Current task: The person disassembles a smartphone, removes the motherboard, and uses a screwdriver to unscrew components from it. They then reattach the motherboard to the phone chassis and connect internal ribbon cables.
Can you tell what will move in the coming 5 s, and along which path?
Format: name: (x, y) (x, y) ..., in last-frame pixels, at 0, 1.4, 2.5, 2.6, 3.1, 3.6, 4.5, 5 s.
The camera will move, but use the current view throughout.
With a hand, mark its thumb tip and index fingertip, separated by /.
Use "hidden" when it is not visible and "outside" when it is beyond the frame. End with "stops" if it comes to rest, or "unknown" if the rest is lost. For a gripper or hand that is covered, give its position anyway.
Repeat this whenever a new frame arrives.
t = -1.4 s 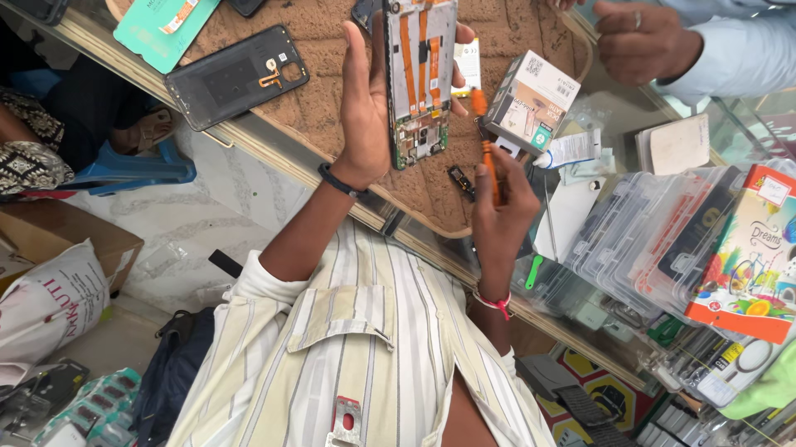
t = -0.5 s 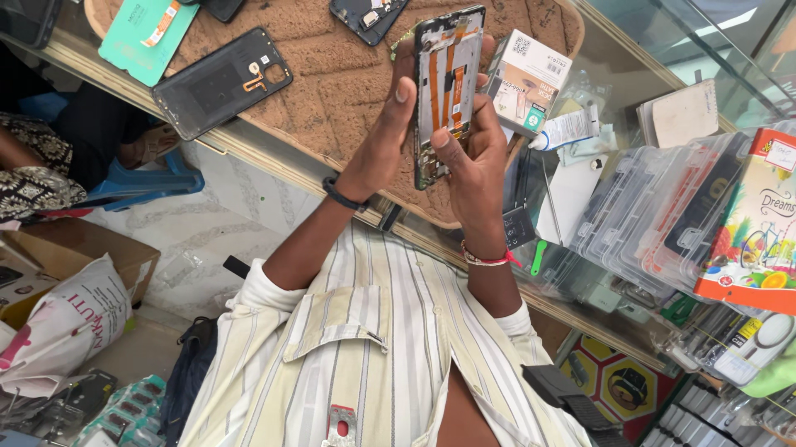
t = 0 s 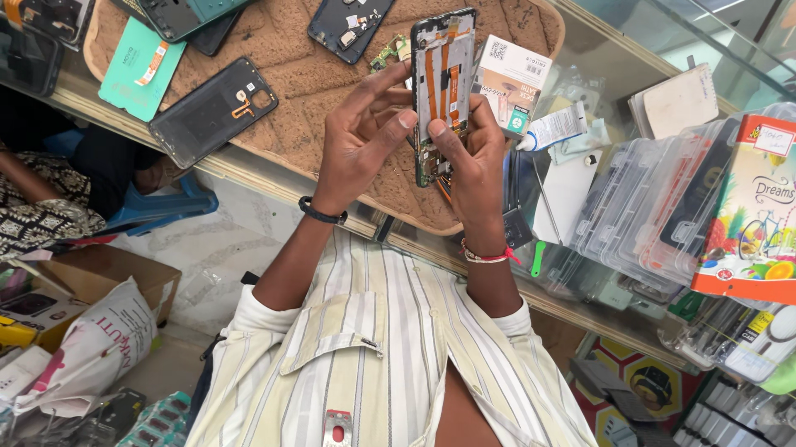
opened smartphone chassis with orange ribbon cables: (443, 94) (419, 105) (410, 121) (412, 125) (437, 157) (437, 160) (433, 162) (439, 166)
left hand: (410, 120)/(406, 65) (374, 86)/(377, 81) (364, 87)/(399, 55) (366, 91)/(398, 44) (415, 123)/(449, 97) (415, 129)/(453, 94) (413, 136)/(451, 89) (415, 136)/(455, 84)
right hand: (436, 122)/(442, 98) (408, 134)/(431, 118) (396, 152)/(416, 131) (421, 146)/(458, 119) (455, 126)/(468, 115) (459, 151)/(461, 130) (451, 146)/(452, 133) (462, 143)/(467, 134)

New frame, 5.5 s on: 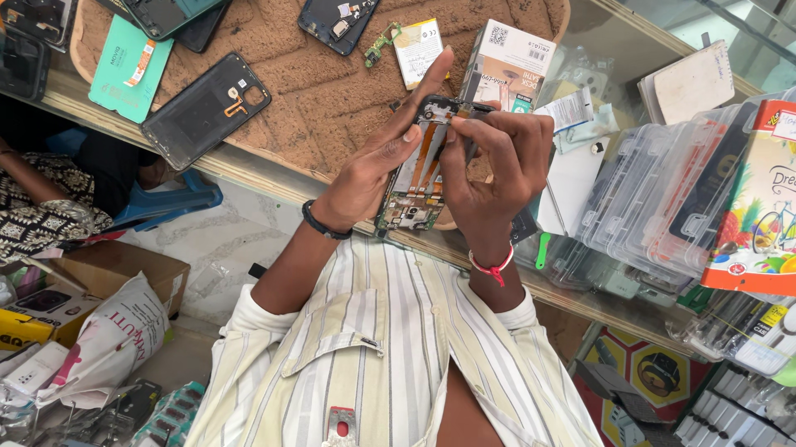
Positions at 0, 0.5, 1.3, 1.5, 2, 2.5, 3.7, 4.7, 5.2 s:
opened smartphone chassis with orange ribbon cables: (429, 163) (426, 159) (423, 167) (425, 165) (436, 153) (451, 155) (445, 162) (437, 167) (437, 165)
left hand: (416, 126)/(438, 68) (414, 129)/(449, 93) (410, 131)/(442, 102) (413, 136)/(441, 105) (422, 148)/(447, 114) (430, 161)/(453, 123) (428, 171)/(450, 125) (421, 165)/(447, 137) (424, 162)/(450, 136)
right hand: (455, 135)/(461, 123) (448, 136)/(455, 131) (440, 148)/(446, 140) (442, 150)/(452, 144) (448, 151)/(480, 126) (452, 161)/(475, 132) (447, 164)/(478, 133) (440, 168)/(467, 141) (441, 167)/(468, 142)

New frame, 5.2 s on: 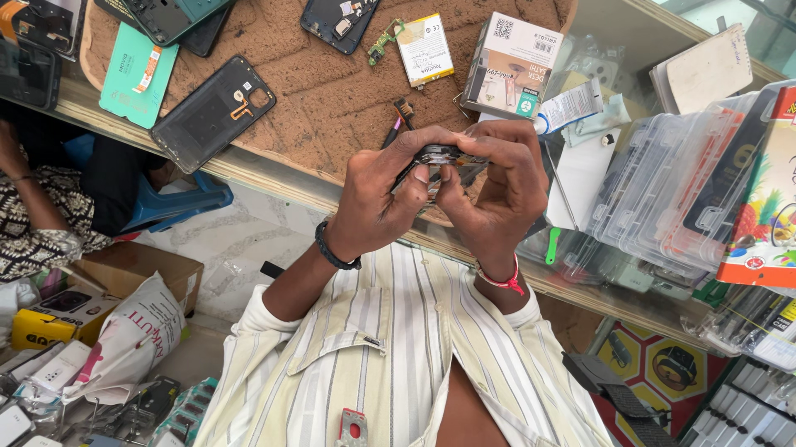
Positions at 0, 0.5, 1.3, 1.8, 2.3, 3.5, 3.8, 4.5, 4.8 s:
opened smartphone chassis with orange ribbon cables: (438, 165) (433, 163) (431, 161) (430, 163) (429, 162) (428, 151) stops
left hand: (424, 162)/(450, 135) (421, 153)/(444, 125) (414, 132)/(430, 87) (415, 131)/(432, 87) (415, 137)/(434, 89) (416, 135)/(437, 86) (416, 134)/(439, 84) (414, 138)/(432, 92) (420, 137)/(438, 95)
right hand: (442, 166)/(468, 141) (442, 160)/(465, 134) (440, 143)/(461, 120) (444, 144)/(463, 136) (449, 144)/(452, 128) (441, 139)/(461, 121) (441, 136)/(461, 124) (442, 143)/(449, 128) (444, 140)/(459, 135)

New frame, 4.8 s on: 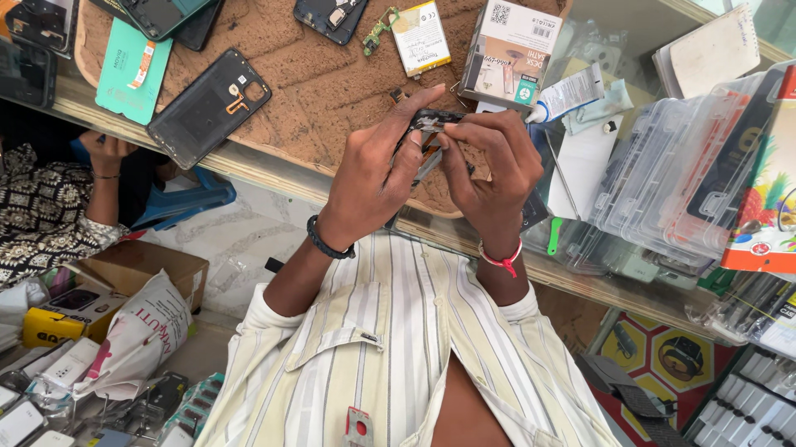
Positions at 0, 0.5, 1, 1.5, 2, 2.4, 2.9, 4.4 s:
opened smartphone chassis with orange ribbon cables: (429, 147) (439, 141) (469, 132) (479, 136) (474, 136) (471, 136) (438, 170) (460, 149)
left hand: (416, 130)/(434, 86) (423, 137)/(446, 88) (439, 142)/(459, 95) (448, 150)/(471, 103) (445, 147)/(463, 101) (444, 145)/(462, 94) (418, 169)/(434, 124) (437, 129)/(476, 101)
right hand: (441, 132)/(456, 128) (447, 140)/(463, 131) (465, 146)/(483, 144) (471, 143)/(493, 140) (465, 145)/(493, 142) (465, 144)/(489, 140) (441, 168)/(463, 166) (464, 139)/(492, 136)

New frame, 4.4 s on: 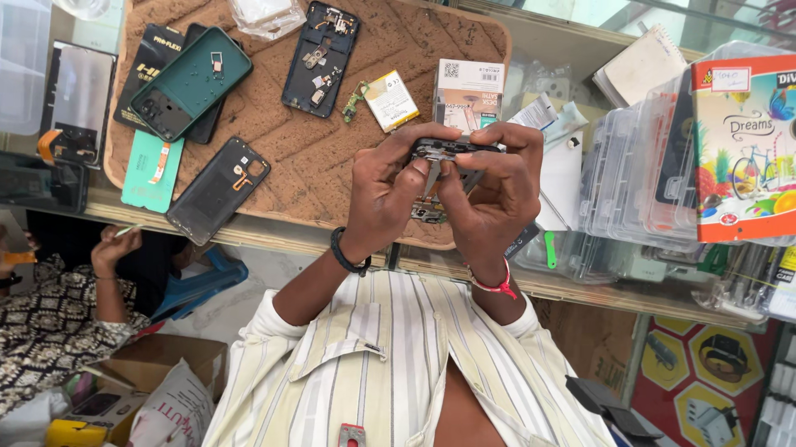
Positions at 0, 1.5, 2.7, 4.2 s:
opened smartphone chassis with orange ribbon cables: (443, 171) (468, 156) (476, 154) (485, 136)
left hand: (421, 159)/(447, 132) (452, 163)/(463, 125) (455, 162)/(467, 127) (471, 140)/(473, 86)
right hand: (446, 164)/(466, 156) (465, 166)/(492, 154) (464, 173)/(495, 137) (482, 139)/(508, 103)

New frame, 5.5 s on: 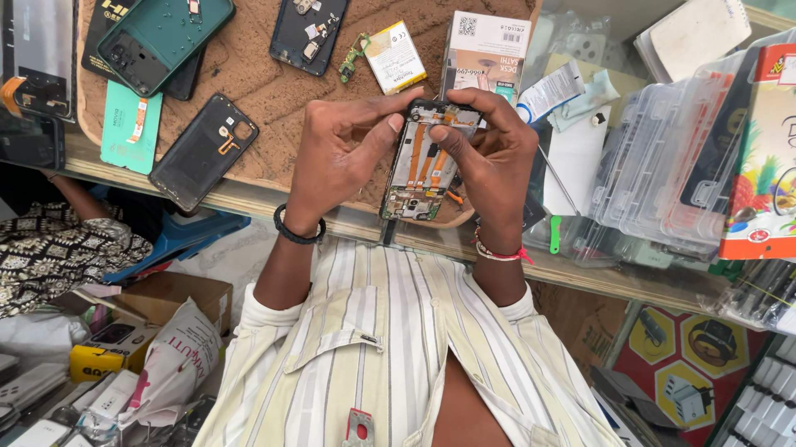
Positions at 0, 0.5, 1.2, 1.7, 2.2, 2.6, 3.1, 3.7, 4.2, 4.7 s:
left hand: (401, 118)/(414, 88) (407, 125)/(420, 90) (407, 127)/(420, 92) (405, 127)/(422, 96) (409, 130)/(423, 98) (406, 135)/(424, 91) (403, 151)/(426, 84) (400, 167)/(412, 79) (395, 167)/(414, 87) (408, 164)/(422, 92)
right hand: (434, 129)/(452, 99) (438, 131)/(457, 99) (439, 132)/(459, 100) (439, 135)/(459, 104) (440, 136)/(461, 105) (444, 130)/(466, 100) (450, 126)/(475, 94) (455, 121)/(480, 89) (454, 125)/(480, 92) (462, 122)/(485, 91)

